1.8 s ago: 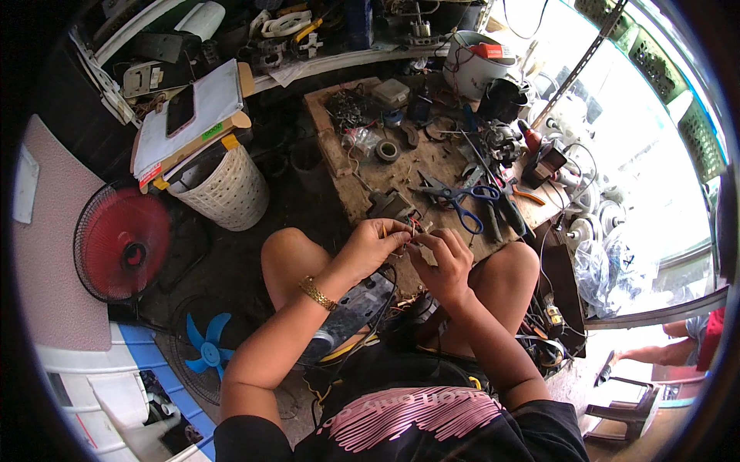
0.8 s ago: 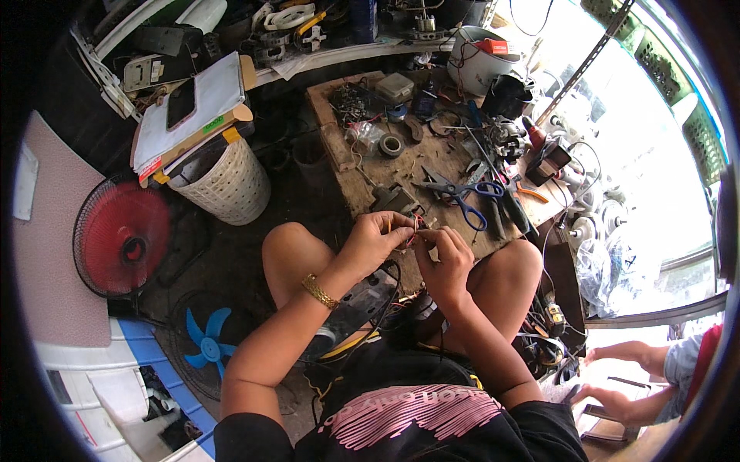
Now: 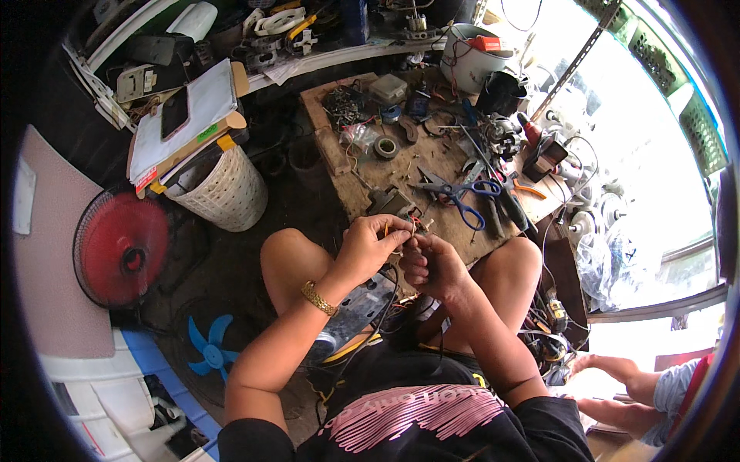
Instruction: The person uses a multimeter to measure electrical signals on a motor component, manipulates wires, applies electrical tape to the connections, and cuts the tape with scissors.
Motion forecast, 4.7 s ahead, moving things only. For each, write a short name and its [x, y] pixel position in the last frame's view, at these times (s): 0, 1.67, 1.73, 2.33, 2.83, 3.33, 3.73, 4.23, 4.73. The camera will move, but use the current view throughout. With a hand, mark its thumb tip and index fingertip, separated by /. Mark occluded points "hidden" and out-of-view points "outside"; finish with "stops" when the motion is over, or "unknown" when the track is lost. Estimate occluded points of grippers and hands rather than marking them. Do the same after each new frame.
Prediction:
left hand: [407, 233]/[408, 230] [400, 227]/[401, 225] [401, 226]/[401, 225] [393, 225]/[393, 223] [388, 230]/[392, 225] [388, 229]/[383, 230] [390, 231]/[385, 230] [383, 233]/[375, 230] [378, 155]/[388, 146]
right hand: [418, 237]/[414, 241] [409, 231]/[407, 231] [410, 230]/[404, 232] [406, 221]/[396, 229] [404, 227]/[398, 229] [406, 220]/[404, 229] [407, 217]/[409, 235] [402, 233]/[399, 237] [398, 232]/[392, 236]

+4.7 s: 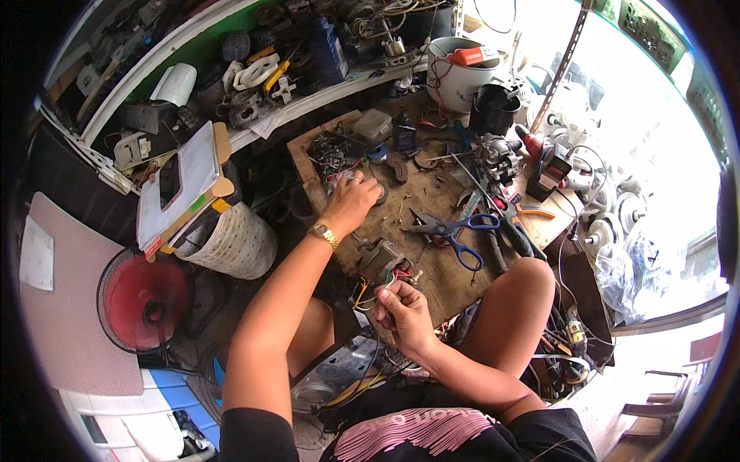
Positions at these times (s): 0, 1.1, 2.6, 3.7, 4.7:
black electrical tape roll: [377, 193] [382, 219] [394, 232] [381, 203] [393, 183]
blue-handled scissors: [449, 231] [449, 231] [449, 231] [449, 205] [455, 208]
bundle of colored motor wires: [382, 285] [390, 298] stops
left hand: [368, 201]/[376, 190] [376, 244]/[387, 235] [384, 243]/[388, 232] [380, 193]/[382, 188] [391, 178]/[394, 163]
right hand: [382, 289]/[378, 293] [401, 235]/[405, 210] [399, 275]/[406, 262] [480, 231]/[469, 193] [450, 197]/[447, 176]

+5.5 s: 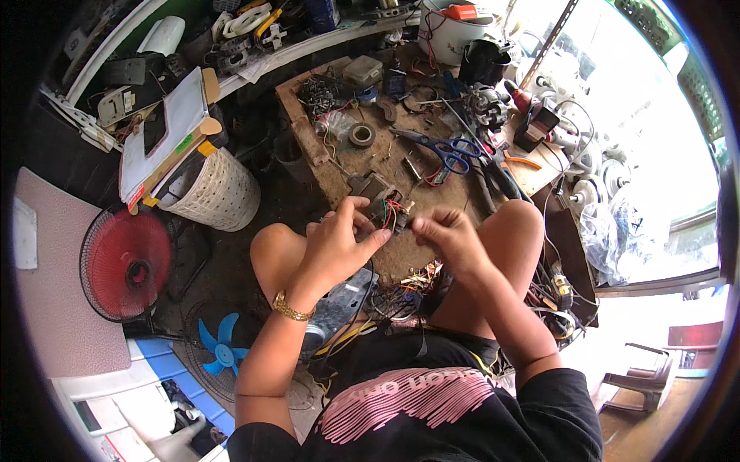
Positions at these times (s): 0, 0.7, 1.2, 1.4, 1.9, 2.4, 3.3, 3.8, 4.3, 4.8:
short strip of black tape: [404, 222] [391, 240] [388, 237] [389, 237] [394, 241] [391, 241] [389, 241] [394, 233] [392, 228] [394, 227]
left hand: [385, 234]/[367, 205] [378, 235]/[374, 214] [379, 236]/[381, 228] [380, 236]/[382, 232] [379, 238]/[376, 230] [380, 239]/[378, 230] [383, 240]/[379, 238] [389, 234]/[384, 231] [383, 239]/[384, 225] [386, 227]/[384, 216]
right hand: [415, 217]/[412, 220] [393, 240]/[394, 245] [393, 236]/[393, 240] [395, 237]/[394, 239] [400, 238]/[399, 240] [396, 240]/[394, 245] [395, 243]/[395, 243] [400, 234]/[407, 235] [400, 239]/[399, 225] [397, 231]/[397, 230]

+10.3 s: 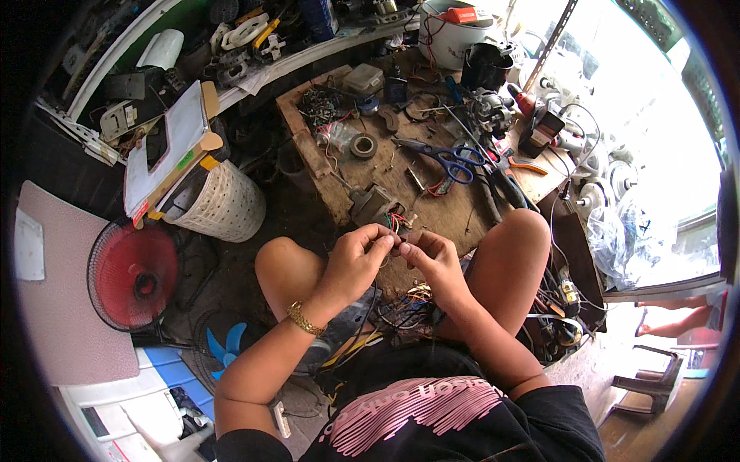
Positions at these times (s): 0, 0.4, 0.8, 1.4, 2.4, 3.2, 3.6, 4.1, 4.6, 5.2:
left hand: [394, 241]/[396, 242] [391, 245]/[386, 244] [385, 240]/[380, 242] [378, 243]/[381, 225] [395, 244]/[394, 247] [392, 245]/[383, 245] [391, 244]/[381, 242] [387, 246]/[384, 241] [391, 243]/[397, 246] [384, 240]/[384, 254]
right hand: [403, 245]/[400, 246] [402, 244]/[398, 248] [399, 235]/[398, 229] [390, 244]/[386, 238] [397, 241]/[397, 240] [401, 246]/[400, 240] [401, 260]/[398, 248] [400, 241]/[393, 243] [398, 245]/[389, 256] [391, 258]/[384, 264]

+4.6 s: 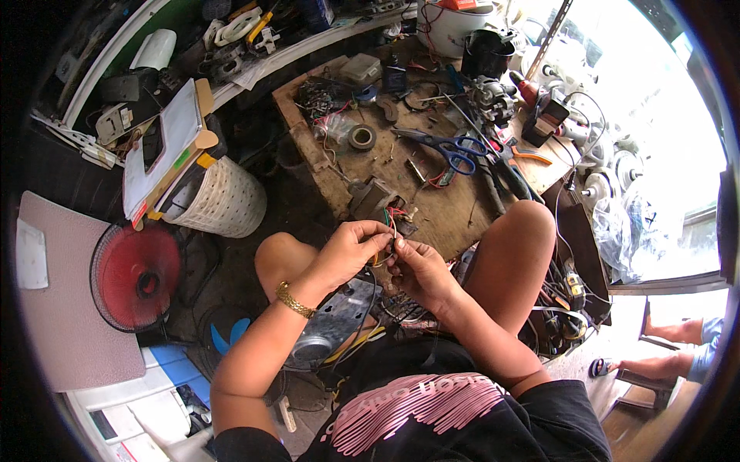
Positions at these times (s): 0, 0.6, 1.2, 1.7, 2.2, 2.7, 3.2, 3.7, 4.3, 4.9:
bundle of colored motor wires: [391, 228] [386, 230] [377, 225] [382, 237] [376, 223] [364, 220] [364, 223] [365, 225] [370, 223] [375, 219]
left hand: [390, 237]/[397, 240] [384, 234]/[384, 249] [358, 216]/[355, 225] [371, 266]/[369, 252] [354, 239]/[356, 239] [344, 235]/[344, 226] [342, 234]/[339, 224] [349, 235]/[350, 233] [346, 235]/[345, 233] [354, 225]/[356, 224]
right hand: [398, 240]/[389, 251] [390, 253]/[384, 260] [433, 229]/[429, 230] [399, 245]/[387, 240] [413, 240]/[410, 248] [396, 205]/[397, 196] [399, 219]/[400, 211] [369, 246]/[365, 226] [393, 213]/[395, 201] [411, 228]/[414, 220]

